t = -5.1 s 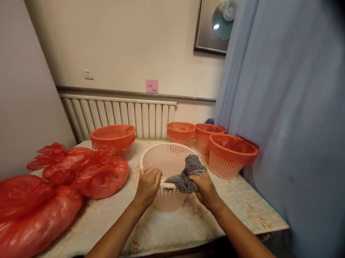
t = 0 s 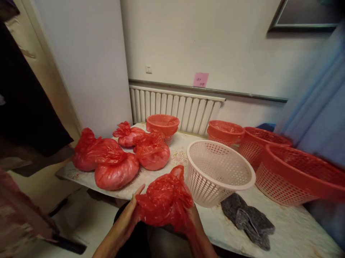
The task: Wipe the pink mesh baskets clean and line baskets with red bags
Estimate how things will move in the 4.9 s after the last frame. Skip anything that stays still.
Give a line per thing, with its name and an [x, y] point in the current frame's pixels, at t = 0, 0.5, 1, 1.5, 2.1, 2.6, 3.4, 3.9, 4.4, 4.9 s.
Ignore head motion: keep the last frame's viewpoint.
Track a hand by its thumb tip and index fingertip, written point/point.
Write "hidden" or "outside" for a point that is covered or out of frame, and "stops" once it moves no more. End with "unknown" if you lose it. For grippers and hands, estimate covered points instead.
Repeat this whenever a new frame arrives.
empty red plastic bag: [166, 201] [174, 205] [168, 203] [164, 202] [158, 204] [165, 202] [160, 202] [166, 205] [161, 203] [154, 186]
left hand: [138, 193]/[143, 184] [157, 230]/[159, 194] [128, 203]/[126, 195] [131, 204]/[131, 196] [125, 203]/[125, 196] [127, 200]/[125, 195] [127, 201]/[126, 196] [126, 201]/[124, 197] [129, 201]/[130, 194] [120, 197]/[119, 183]

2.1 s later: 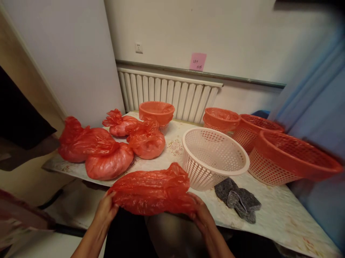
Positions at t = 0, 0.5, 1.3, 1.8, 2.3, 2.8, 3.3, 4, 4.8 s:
empty red plastic bag: [154, 191] [160, 189] [155, 189] [161, 192] [157, 190] [148, 175] [153, 183] [155, 181] [151, 188]
left hand: [120, 192]/[119, 186] [121, 190]/[119, 184] [122, 190]/[120, 185] [121, 190]/[118, 186] [123, 190]/[125, 183] [113, 188]/[111, 174] [110, 193]/[116, 183] [115, 194]/[111, 195] [117, 197]/[119, 188]
right hand: [189, 199]/[188, 193] [210, 198]/[212, 194] [179, 192]/[176, 189] [204, 196]/[203, 203] [191, 191]/[188, 189] [189, 195]/[183, 193] [193, 191]/[194, 181] [195, 189]/[192, 189] [177, 201]/[178, 191]

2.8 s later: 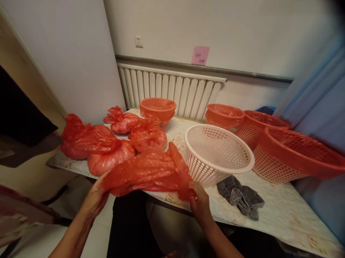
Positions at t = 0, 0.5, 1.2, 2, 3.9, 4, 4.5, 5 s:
empty red plastic bag: [150, 173] [154, 181] [157, 178] [152, 185] [285, 58] [305, 59] [228, 130] [211, 141]
left hand: [115, 186]/[112, 172] [112, 191]/[117, 181] [117, 191]/[113, 193] [119, 194]/[121, 185] unknown
right hand: [192, 193]/[186, 191] [195, 189]/[196, 178] [198, 186]/[194, 186] [179, 199]/[180, 188] outside outside [267, 123]/[255, 117] [217, 151]/[208, 147]

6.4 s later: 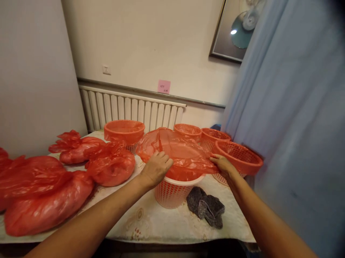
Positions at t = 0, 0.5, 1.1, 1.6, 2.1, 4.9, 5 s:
pale pink mesh basket: [174, 186] [174, 186] [174, 186] [174, 186] [174, 186] [177, 170] [177, 171]
empty red plastic bag: [175, 154] [179, 160] [176, 164] stops
left hand: [170, 163]/[168, 167] [172, 190]/[169, 196] [150, 159]/[148, 152] [152, 145]/[152, 148] [156, 148]/[156, 150] [154, 160]/[154, 159] [153, 163]/[152, 162]
right hand: [207, 159]/[209, 159] [209, 161]/[207, 162] [209, 157]/[208, 153] [204, 154]/[201, 154] [205, 151]/[201, 155] [206, 173]/[203, 169] [205, 176]/[204, 169]

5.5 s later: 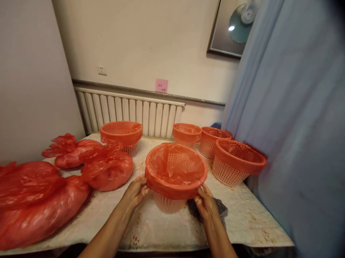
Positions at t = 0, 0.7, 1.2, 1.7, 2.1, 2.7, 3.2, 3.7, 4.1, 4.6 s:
pale pink mesh basket: [175, 178] [175, 176] [176, 172] [175, 174] [175, 177] [177, 182] [179, 184] [166, 180] [170, 186] [169, 186]
empty red plastic bag: [176, 170] [175, 170] [176, 169] [176, 172] [175, 175] [177, 181] [178, 184] [164, 178] [169, 183] [167, 183]
left hand: [152, 181]/[151, 174] [152, 179]/[152, 171] [170, 190]/[174, 188] [167, 197]/[173, 193] [167, 203]/[173, 200] [172, 219]/[176, 212] [155, 218]/[164, 203] [173, 199]/[177, 200] [134, 196]/[132, 185] [135, 183]/[137, 179]
right hand: [197, 188]/[199, 180] [195, 191]/[192, 183] [191, 192]/[187, 189] [192, 198]/[188, 194] [192, 204]/[188, 200] [197, 217]/[191, 212] [209, 203]/[206, 207] [199, 194]/[193, 183] [195, 202]/[188, 198] [195, 202]/[187, 200]

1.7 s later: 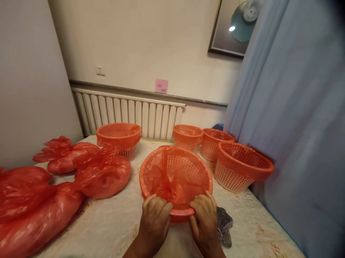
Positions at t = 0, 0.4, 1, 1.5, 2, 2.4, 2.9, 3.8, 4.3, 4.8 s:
pale pink mesh basket: [176, 182] [175, 185] [177, 193] [179, 196] [163, 192] [168, 199] [166, 198] [167, 197] stops
empty red plastic bag: [176, 181] [175, 184] [177, 193] [178, 196] [162, 188] [168, 194] stops
left hand: [166, 211]/[173, 207] [166, 220]/[172, 216] [171, 242]/[176, 231] [151, 239]/[162, 223] [172, 216]/[177, 217] [128, 212]/[126, 199] [131, 193]/[133, 188] [127, 168]/[127, 170] [145, 164]/[143, 164] unknown
right hand: [194, 212]/[189, 207] [194, 219]/[190, 214] [201, 236]/[193, 230] [214, 218]/[211, 223] [203, 208]/[195, 195] [198, 217]/[189, 213] [198, 219]/[189, 216] [198, 219]/[188, 217] stops

